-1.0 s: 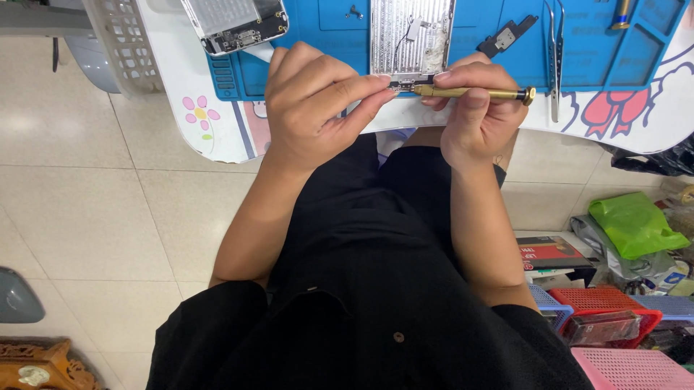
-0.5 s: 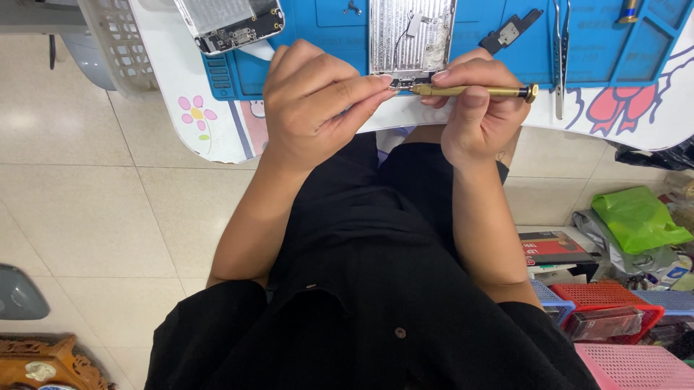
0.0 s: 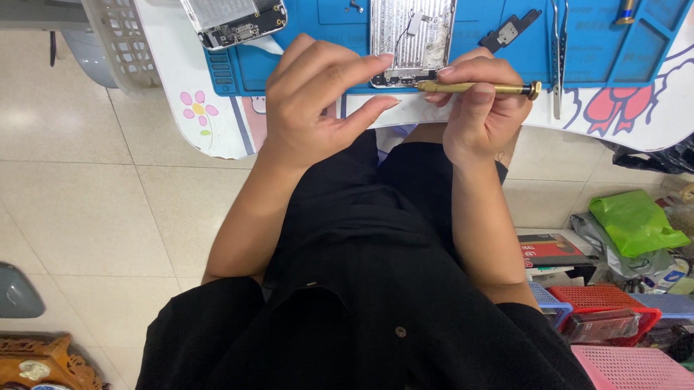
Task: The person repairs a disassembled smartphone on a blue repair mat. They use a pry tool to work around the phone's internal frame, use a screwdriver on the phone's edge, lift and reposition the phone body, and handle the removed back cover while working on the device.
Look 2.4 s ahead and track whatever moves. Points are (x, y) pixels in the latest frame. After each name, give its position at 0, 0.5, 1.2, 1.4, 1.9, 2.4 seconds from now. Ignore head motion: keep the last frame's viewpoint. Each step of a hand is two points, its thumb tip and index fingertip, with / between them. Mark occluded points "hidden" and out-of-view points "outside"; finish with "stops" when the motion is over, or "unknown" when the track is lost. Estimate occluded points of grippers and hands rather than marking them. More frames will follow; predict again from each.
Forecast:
left hand: (396, 96)/(384, 60) (390, 87)/(380, 79) (387, 90)/(375, 78) (386, 89)/(375, 80) (390, 99)/(377, 58) (303, 43)/(297, 18)

